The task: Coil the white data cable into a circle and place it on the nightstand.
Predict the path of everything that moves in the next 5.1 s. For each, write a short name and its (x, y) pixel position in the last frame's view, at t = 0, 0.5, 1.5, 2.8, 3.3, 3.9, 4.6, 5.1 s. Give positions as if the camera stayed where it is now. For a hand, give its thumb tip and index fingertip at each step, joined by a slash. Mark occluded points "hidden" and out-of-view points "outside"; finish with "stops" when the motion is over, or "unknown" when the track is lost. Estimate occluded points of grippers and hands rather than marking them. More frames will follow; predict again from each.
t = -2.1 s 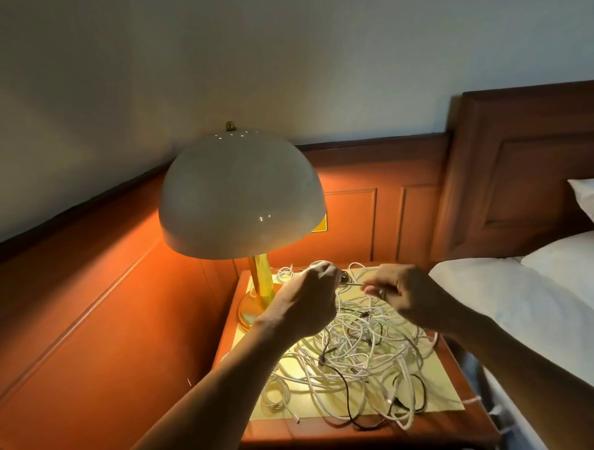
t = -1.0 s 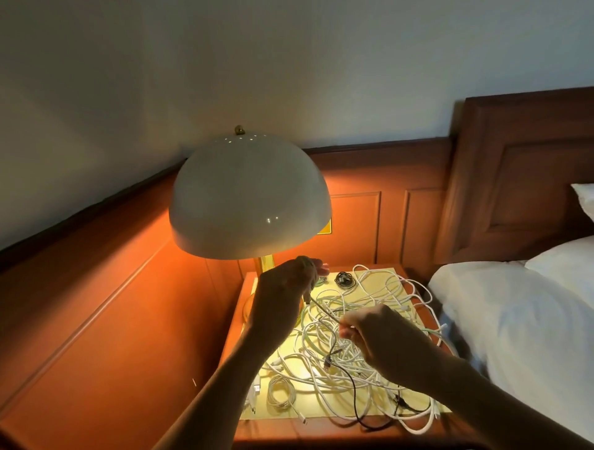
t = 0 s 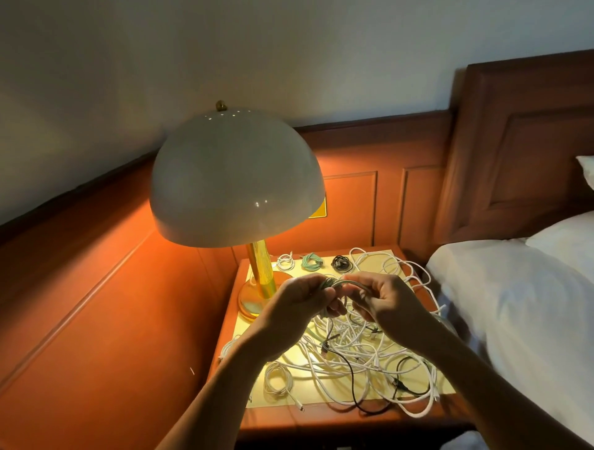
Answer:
off-white data cable: (334, 287) (330, 290) (317, 310) (323, 307) (314, 301) (314, 305) (354, 290) (418, 271)
left hand: (330, 293)/(340, 301) (330, 291)/(338, 297) (310, 299)/(318, 307) (314, 302)/(320, 299) (308, 300)/(313, 298) (304, 302)/(312, 301) (335, 302)/(337, 293) (360, 263)/(357, 263)
right hand: (349, 294)/(338, 281) (340, 294)/(333, 286) (336, 312)/(329, 307) (309, 314)/(317, 319) (331, 308)/(331, 304) (337, 311)/(337, 306) (360, 294)/(359, 289) (423, 275)/(430, 271)

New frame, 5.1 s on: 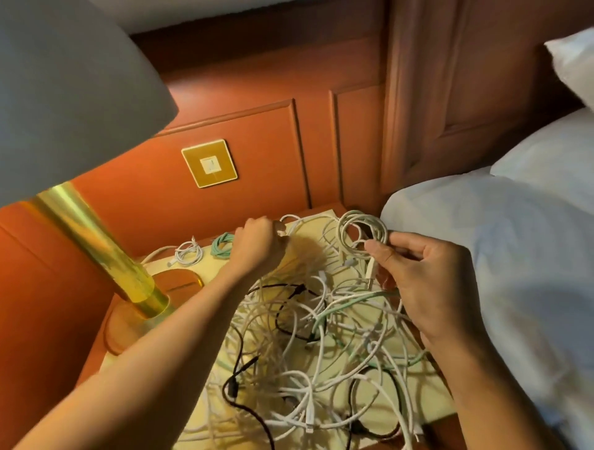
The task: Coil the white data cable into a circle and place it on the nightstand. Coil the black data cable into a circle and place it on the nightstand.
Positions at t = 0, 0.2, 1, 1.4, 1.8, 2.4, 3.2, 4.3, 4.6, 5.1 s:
off-white data cable: (361, 234) (371, 236) (368, 243) (371, 248) (368, 248) (297, 228) hidden (271, 239) stops
black data cable: (283, 302) (283, 302) (283, 302) (283, 302) (283, 302) (283, 302) (283, 302) (248, 334) (238, 281) (237, 255)
small black cable bundle: (266, 241) (266, 241) (266, 241) (266, 241) (266, 241) (266, 241) (262, 241) (234, 244) stops
tangled pile of cables: (320, 343) (324, 337) (321, 343) (321, 344) (320, 345) (286, 337) (257, 358) stops
left hand: (287, 236)/(284, 237) (298, 228)/(285, 232) (318, 254)/(317, 231) (311, 272)/(325, 245) (290, 254)/(305, 236) (219, 288)/(229, 273) (222, 301)/(229, 285) (232, 330)/(240, 324) (210, 295)/(207, 287) (159, 273)/(165, 270)
right hand: (369, 241)/(380, 230) (379, 242)/(391, 231) (377, 254)/(389, 240) (380, 255)/(388, 246) (377, 254)/(384, 246) (299, 221)/(315, 222) (258, 249)/(251, 237) (224, 360)/(238, 353) (234, 298)/(235, 296) (280, 258)/(276, 258)

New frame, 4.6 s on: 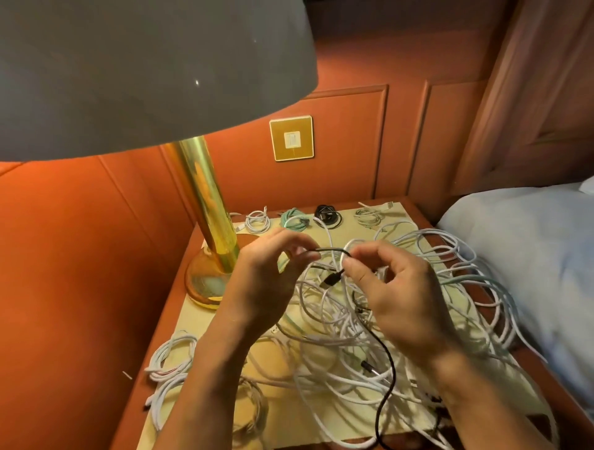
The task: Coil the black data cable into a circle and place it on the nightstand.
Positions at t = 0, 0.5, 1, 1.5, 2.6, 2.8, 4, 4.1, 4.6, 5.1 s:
black data cable: (332, 250) (337, 224) (346, 245) (352, 222) (347, 223) (351, 214) (360, 241) (360, 241) (344, 250) (292, 299)
left hand: (315, 255)/(312, 247) (271, 227)/(279, 225) (330, 238)/(332, 228) (297, 236)/(299, 236) (300, 231)/(302, 230) (307, 216)/(297, 213) (349, 247)/(348, 264) (344, 250)/(342, 270) (330, 273)/(339, 292) (264, 250)/(277, 231)
right hand: (346, 260)/(346, 259) (399, 229)/(397, 228) (351, 258)/(342, 242) (421, 219)/(399, 226) (393, 222)/(379, 215) (403, 216)/(388, 209) (369, 249)/(361, 227) (379, 243)/(370, 232) (381, 242)/(377, 231) (315, 313)/(310, 316)

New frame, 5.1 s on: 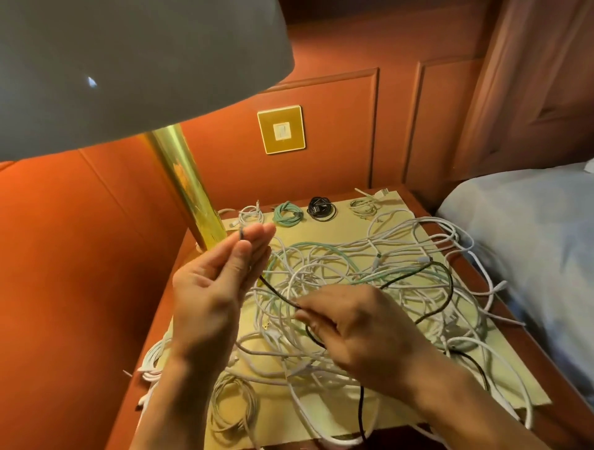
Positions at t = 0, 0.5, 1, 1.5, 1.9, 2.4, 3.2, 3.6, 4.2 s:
black data cable: (280, 295) (318, 274) (329, 268) (274, 264) (277, 269) (313, 290) (277, 260) (270, 251) (303, 287)
left hand: (246, 247)/(260, 226) (285, 290)/(300, 282) (307, 311)/(322, 323) (253, 254)/(280, 230) (270, 259)/(283, 236) (298, 298)/(326, 299) (266, 256)/(289, 231) (272, 258)/(284, 233) (310, 300)/(315, 307)
right hand: (300, 310)/(297, 312) (356, 264)/(358, 254) (352, 244)/(355, 239) (307, 288)/(302, 290) (317, 297)/(316, 295) (335, 275)/(336, 264) (310, 289)/(302, 293) (310, 308)/(314, 314) (323, 286)/(321, 279)

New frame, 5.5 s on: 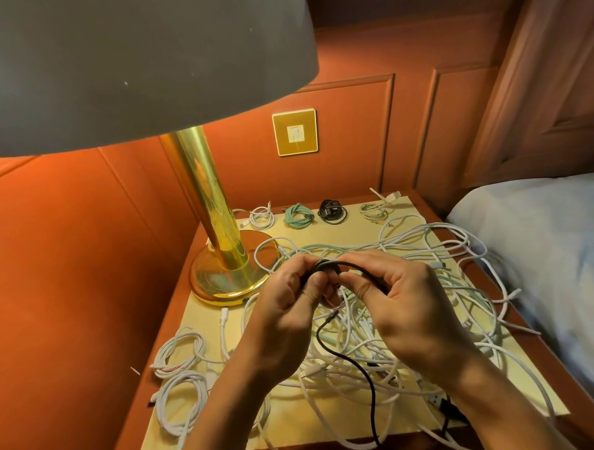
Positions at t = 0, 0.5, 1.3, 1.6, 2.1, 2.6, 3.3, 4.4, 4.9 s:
black data cable: (325, 269) (326, 265) (329, 262) (334, 274) (324, 286) (335, 285) (326, 279) (330, 273) (328, 281)
left hand: (323, 275)/(337, 279) (329, 269)/(339, 276) (331, 262)/(339, 260) (329, 266)/(333, 253) (317, 270)/(325, 259) (322, 274)/(331, 265) (315, 271)/(324, 258) (315, 266)/(329, 270) (310, 274)/(326, 269)
right hand: (342, 274)/(330, 255) (343, 272)/(331, 254) (347, 267)/(339, 246) (350, 271)/(346, 254) (354, 278)/(345, 263) (364, 265)/(346, 265) (347, 267)/(316, 284) (380, 256)/(374, 246) (358, 282)/(352, 270)

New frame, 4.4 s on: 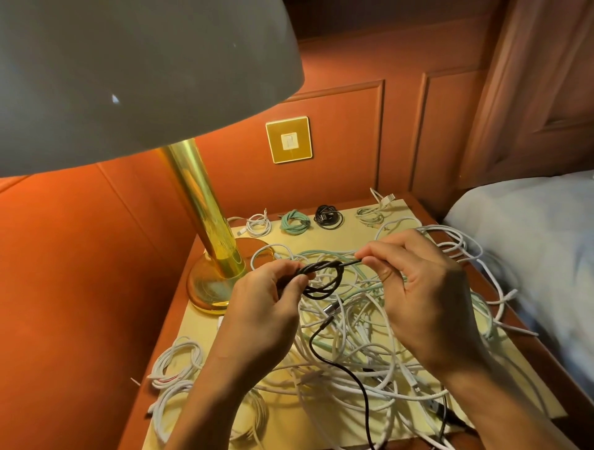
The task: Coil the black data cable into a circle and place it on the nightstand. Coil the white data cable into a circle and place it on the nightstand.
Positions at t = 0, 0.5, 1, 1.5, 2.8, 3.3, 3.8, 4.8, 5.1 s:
black data cable: (321, 279) (321, 287) (320, 284) (332, 279) (328, 274) (331, 273) (316, 221) (297, 242) (297, 242)
white data cable: hidden hidden hidden hidden hidden hidden (299, 275) (297, 283) (304, 260)
left hand: (307, 272)/(319, 277) (302, 281)/(318, 276) (305, 279)/(314, 286) (315, 286)/(327, 279) (314, 277)/(313, 272) (316, 286)/(321, 276) (276, 264)/(276, 253) (268, 276)/(273, 276) (271, 263)/(275, 258)
right hand: (371, 261)/(364, 251) (351, 287)/(344, 275) (369, 259)/(360, 255) (356, 270)/(338, 268) (347, 274)/(343, 273) (353, 272)/(355, 265) (321, 208)/(330, 215) (321, 276)/(324, 282) (340, 260)/(331, 254)

